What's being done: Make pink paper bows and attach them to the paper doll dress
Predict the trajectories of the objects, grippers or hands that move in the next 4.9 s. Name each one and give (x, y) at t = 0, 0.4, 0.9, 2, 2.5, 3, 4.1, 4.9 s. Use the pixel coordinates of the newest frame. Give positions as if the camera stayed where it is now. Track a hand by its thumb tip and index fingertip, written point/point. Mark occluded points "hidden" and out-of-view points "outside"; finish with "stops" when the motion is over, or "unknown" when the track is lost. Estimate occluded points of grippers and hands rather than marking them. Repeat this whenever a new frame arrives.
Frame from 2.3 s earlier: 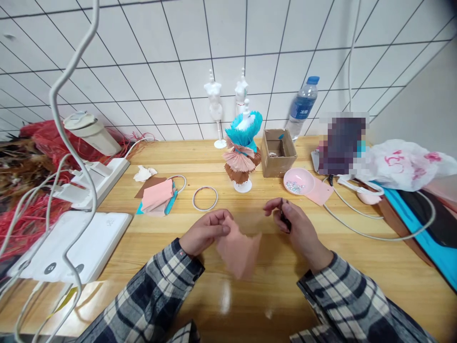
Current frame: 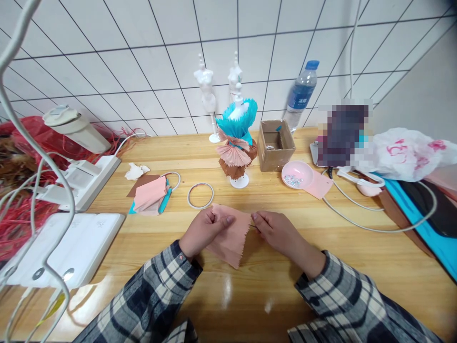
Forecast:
pink paper sheet with zigzag edge: (231, 236) (232, 236) (232, 235) (232, 231) (232, 228) hidden (179, 202) (180, 206)
black thread snips: (254, 227) (255, 227) (257, 227) (258, 220) (271, 206) (280, 200) stops
right hand: (252, 214)/(259, 232) (253, 214)/(260, 232) (254, 214)/(260, 233) (258, 209)/(263, 227) (268, 207)/(266, 203) (222, 214)/(211, 205) (233, 234)/(233, 239) (285, 140)/(274, 130)

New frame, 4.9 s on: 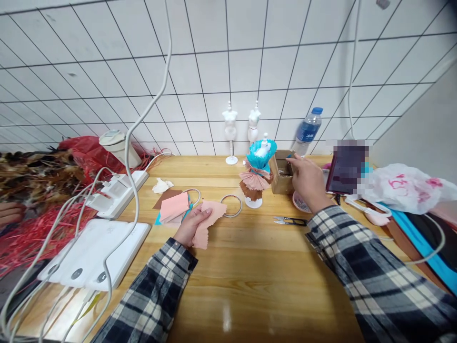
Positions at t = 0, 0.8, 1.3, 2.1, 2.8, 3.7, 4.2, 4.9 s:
pink paper sheet with zigzag edge: (208, 219) (234, 225) (262, 240) (258, 229) stops
thin white tape roll: (231, 206) (231, 206) (231, 206) (220, 207) (249, 226) (260, 241) (254, 229) (247, 228)
left hand: (214, 210)/(216, 208) (229, 222)/(230, 212) (240, 225)/(242, 207) (224, 217)/(222, 217) (251, 243)/(249, 243) (250, 251)/(253, 257) (254, 246)/(259, 247) (253, 245)/(258, 240)
right hand: (297, 168)/(287, 159) (272, 231)/(266, 217) (262, 261)/(259, 256) (258, 261)/(257, 258) (262, 243)/(260, 224) (271, 232)/(264, 229) (269, 239)/(266, 227) (263, 238)/(266, 241)

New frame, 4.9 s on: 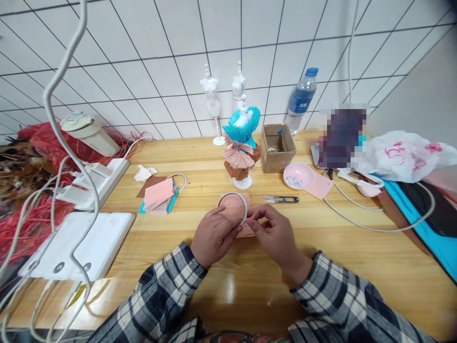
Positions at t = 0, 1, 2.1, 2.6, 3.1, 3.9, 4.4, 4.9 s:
thin white tape roll: (232, 211) (218, 205) (191, 192) stops
short strip of double-sided tape: hidden (239, 226) (244, 227) (224, 201) (245, 208) (244, 209) (244, 215) (236, 221)
left hand: (238, 227)/(244, 222) (217, 214)/(223, 211) (241, 229)/(238, 232) (216, 208)/(223, 208) (232, 224)/(249, 217) (244, 238)/(252, 217) (242, 228)/(247, 225) (235, 225)/(243, 225)
right hand: (248, 220)/(252, 222) (251, 231)/(248, 230) (252, 227)/(254, 228) (254, 225)/(248, 220) (251, 224)/(243, 217) (249, 222)/(245, 220) (244, 223)/(242, 226) (244, 229)/(234, 225)

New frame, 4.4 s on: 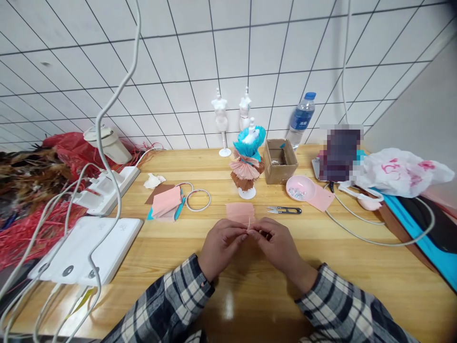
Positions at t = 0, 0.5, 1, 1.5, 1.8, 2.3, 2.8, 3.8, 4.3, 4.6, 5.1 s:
short strip of double-sided tape: (249, 224) (242, 229) (246, 224) (249, 230) (254, 228) (242, 232) hidden hidden hidden hidden (247, 241)
left hand: (247, 236)/(252, 234) (241, 233)/(248, 233) (244, 233)/(250, 232) (245, 236)/(250, 238) (242, 236)/(244, 240) (239, 232)/(238, 234) (243, 236)/(244, 238) (244, 241)/(245, 244) (243, 246)/(244, 248) (246, 247)/(246, 252) (243, 240)/(243, 243)
right hand: (249, 231)/(248, 235) (250, 237)/(240, 233) (250, 234)/(243, 230) (254, 229)/(254, 232) (261, 221)/(263, 224) (308, 208)/(310, 209) (304, 225)/(299, 221) (293, 174)/(287, 164) (259, 238)/(252, 236) (253, 245)/(251, 242) (265, 224)/(264, 226)

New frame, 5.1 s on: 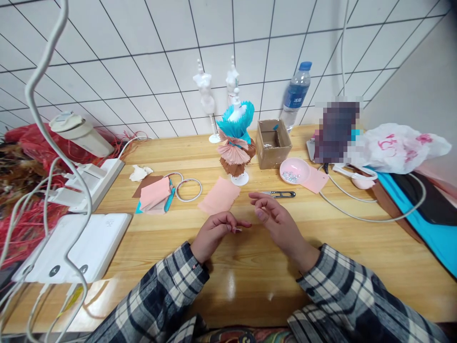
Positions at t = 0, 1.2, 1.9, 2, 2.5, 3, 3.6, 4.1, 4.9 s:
left hand: (235, 228)/(235, 231) (233, 228)/(235, 229) (233, 228)/(234, 230) (233, 228)/(234, 230) (238, 229)/(241, 233) (226, 222)/(231, 227) (232, 225)/(237, 227) (242, 226)/(239, 233) (232, 214)/(234, 227)
right hand: (257, 210)/(256, 213) (244, 231)/(241, 227) (244, 230)/(239, 229) (244, 230)/(239, 229) (252, 226)/(250, 226) (263, 206)/(261, 206) (248, 228)/(243, 217) (251, 229)/(245, 226) (251, 221)/(246, 203)

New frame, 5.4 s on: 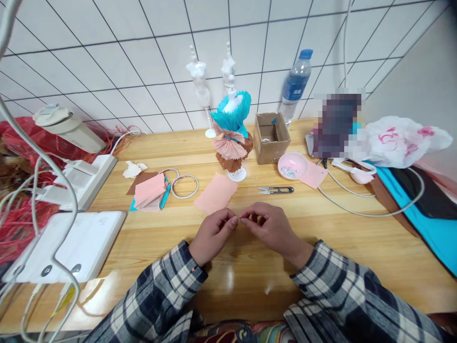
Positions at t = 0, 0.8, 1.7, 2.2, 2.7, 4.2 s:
left hand: (238, 218)/(236, 228) (267, 240)/(261, 228) (271, 220)/(266, 215) (271, 217)/(266, 211) (268, 219)/(262, 213) (272, 231)/(262, 217)
right hand: (242, 219)/(241, 219) (277, 198)/(273, 192) (281, 197)/(271, 191) (273, 201)/(269, 191) (273, 198)/(272, 191) (268, 197)/(266, 198)

